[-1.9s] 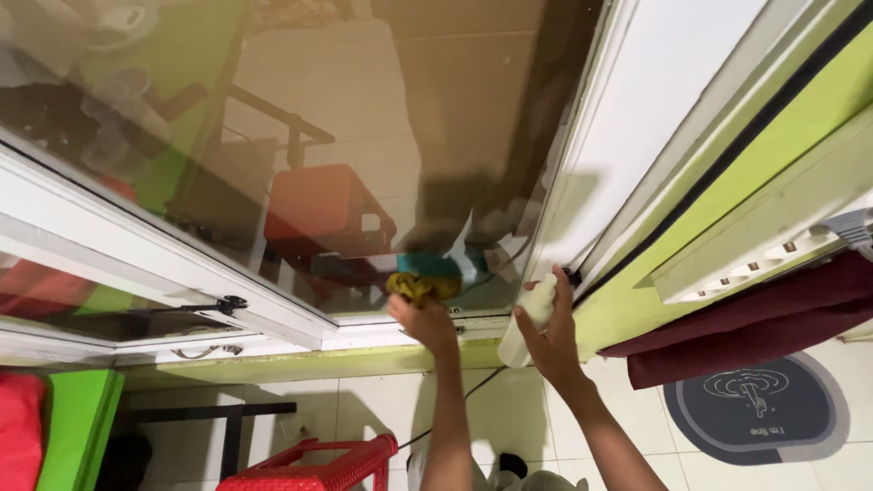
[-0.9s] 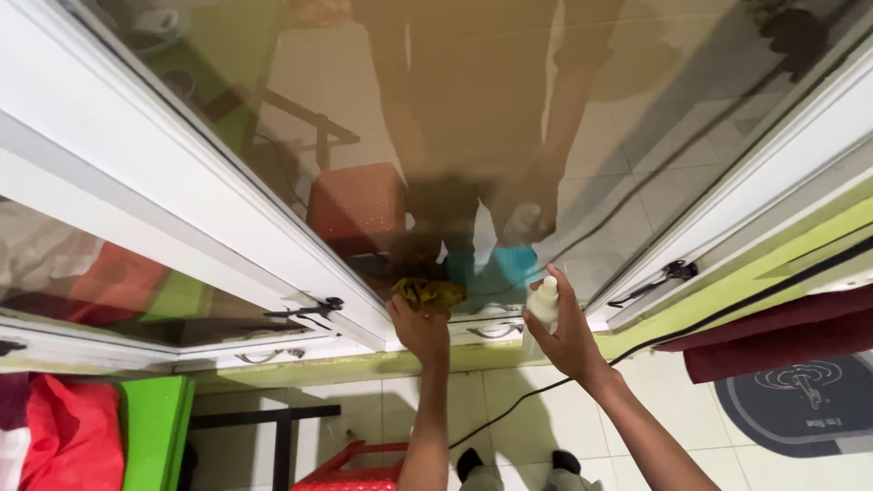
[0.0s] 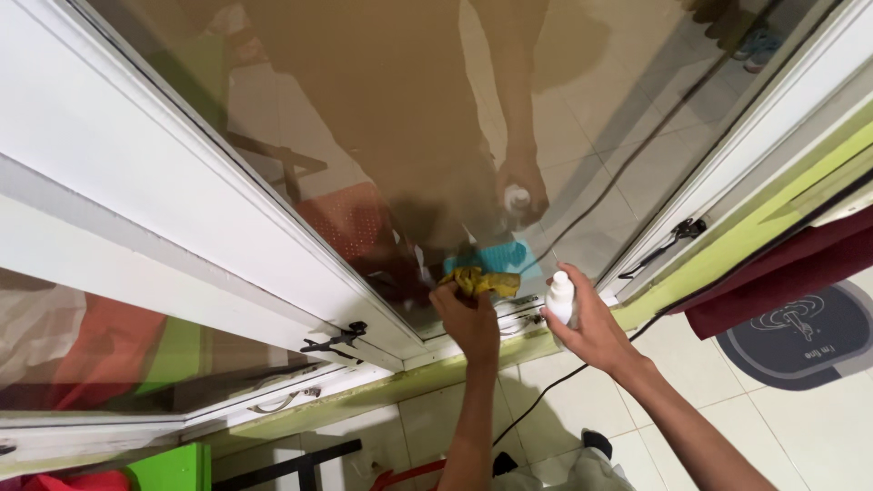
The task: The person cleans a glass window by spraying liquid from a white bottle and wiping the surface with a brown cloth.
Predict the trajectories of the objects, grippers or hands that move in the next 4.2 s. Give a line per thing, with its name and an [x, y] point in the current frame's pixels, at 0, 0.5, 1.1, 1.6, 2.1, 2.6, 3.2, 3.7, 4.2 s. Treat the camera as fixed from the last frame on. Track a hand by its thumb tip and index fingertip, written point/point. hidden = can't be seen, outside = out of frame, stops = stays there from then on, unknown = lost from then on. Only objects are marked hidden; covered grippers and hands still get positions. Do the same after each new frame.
yellow-brown cloth: [482, 284] [425, 298] [449, 292] [417, 300] [440, 291] [427, 294] [417, 298] [436, 288] [444, 285]
white spray bottle: [559, 304] [569, 306] [545, 297] [566, 296] [573, 286] [564, 283] [561, 277] [555, 282] [548, 285]
left hand: [480, 291]/[458, 287] [423, 305]/[404, 301] [450, 298]/[428, 295] [416, 307]/[395, 306] [440, 301]/[422, 294] [431, 306]/[412, 300] [420, 306]/[401, 305] [434, 300]/[419, 299] [447, 295]/[424, 291]
right hand: [545, 316]/[561, 265] [548, 309]/[574, 270] [524, 299]/[549, 260] [545, 295]/[569, 257] [554, 283]/[578, 240] [545, 281]/[567, 245] [541, 279]/[561, 239] [536, 281]/[556, 241] [529, 286]/[548, 245]

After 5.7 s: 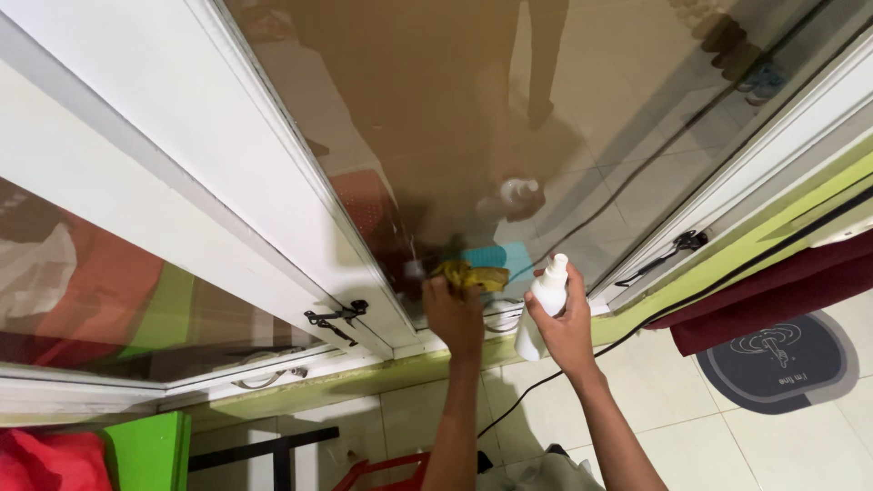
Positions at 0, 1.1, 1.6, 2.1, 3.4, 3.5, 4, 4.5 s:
yellow-brown cloth: [471, 277] [474, 277] [477, 277] [444, 280] [449, 277] [475, 270] [415, 285] [421, 271]
white spray bottle: [544, 303] [619, 283] [633, 273] [654, 268] [652, 259] [646, 261] [593, 268] [576, 277]
left hand: [472, 285]/[449, 282] [486, 278]/[455, 275] [474, 287]/[456, 268] [454, 290]/[421, 285] [458, 276]/[425, 283] [491, 272]/[461, 276] [427, 293]/[395, 283] [436, 278]/[396, 274]
right hand: [529, 295]/[552, 257] [597, 281]/[624, 249] [610, 282]/[636, 242] [630, 277]/[650, 239] [631, 268]/[655, 220] [625, 270]/[649, 222] [573, 278]/[599, 230] [557, 277]/[595, 237]

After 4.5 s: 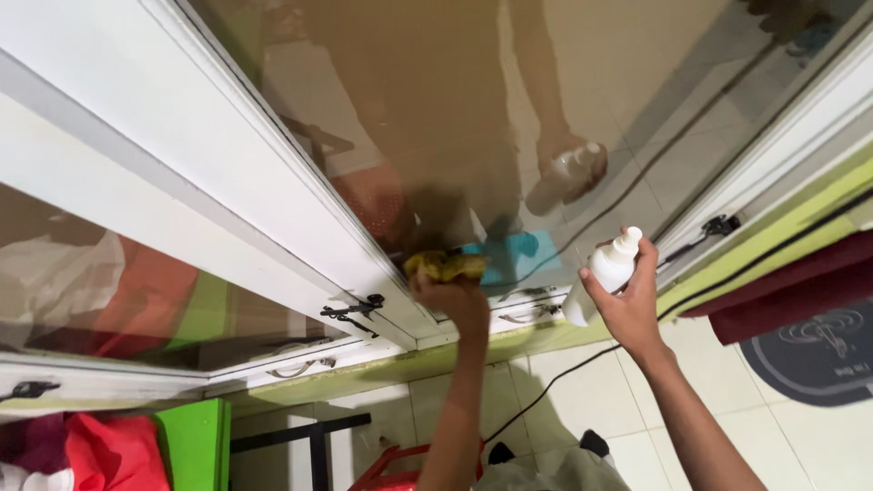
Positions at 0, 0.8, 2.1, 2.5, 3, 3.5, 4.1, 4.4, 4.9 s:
yellow-brown cloth: [445, 266] [450, 276] [432, 282] [430, 291] [578, 254] [537, 257] [569, 248] [583, 250] [470, 278]
white spray bottle: [604, 273] [593, 296] [634, 300] [662, 278] [689, 269] [691, 264] [691, 267] [688, 270] [677, 270]
left hand: [460, 273]/[420, 270] [459, 285]/[423, 276] [440, 292]/[420, 275] [437, 300]/[412, 286] [586, 261]/[552, 250] [541, 268]/[516, 254] [580, 255]/[542, 249] [588, 262]/[558, 249] [473, 289]/[445, 279]
right hand: [584, 273]/[625, 232] [579, 284]/[625, 260] [619, 288]/[662, 262] [643, 271]/[680, 244] [670, 268]/[699, 234] [670, 265]/[702, 231] [671, 266]/[701, 232] [669, 266]/[700, 234] [655, 269]/[687, 235]

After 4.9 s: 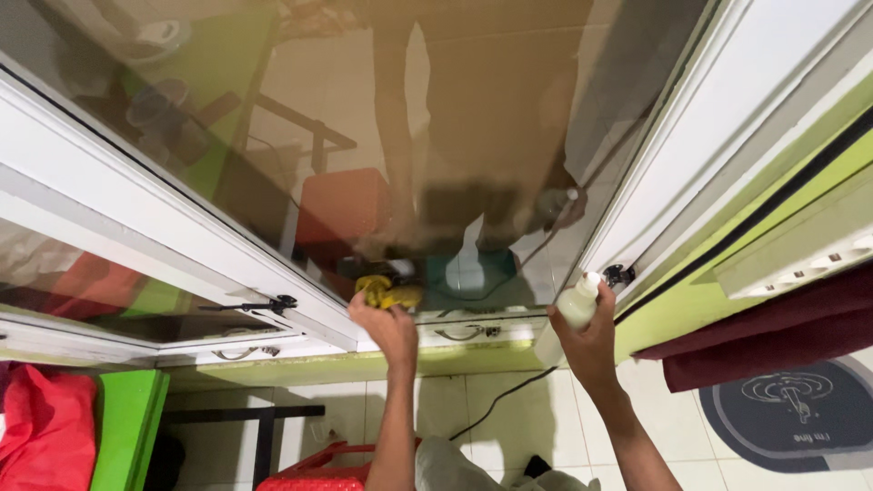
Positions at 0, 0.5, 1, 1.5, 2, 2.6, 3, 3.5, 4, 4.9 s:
yellow-brown cloth: [389, 293] [380, 291] [540, 281] [428, 286] [493, 275] [499, 280] [393, 304] [379, 343] [365, 332] [363, 335]
white spray bottle: [572, 312] [573, 315] [577, 314] [583, 314] [589, 314] [582, 317] [515, 318] [439, 334] [434, 334] [412, 340]
left hand: [391, 304]/[363, 292] [386, 298]/[354, 286] [540, 292]/[510, 267] [433, 295]/[408, 281] [501, 282]/[464, 269] [499, 294]/[472, 270] [395, 309]/[378, 286] [333, 333]/[369, 314] [339, 321]/[362, 305] [351, 341]/[363, 326]
right hand: [550, 309]/[588, 279] [552, 314]/[587, 285] [558, 310]/[591, 282] [562, 313]/[596, 285] [570, 310]/[606, 282] [561, 312]/[600, 286] [495, 313]/[535, 288] [420, 340]/[452, 308] [419, 338]/[444, 300] [402, 333]/[418, 285]

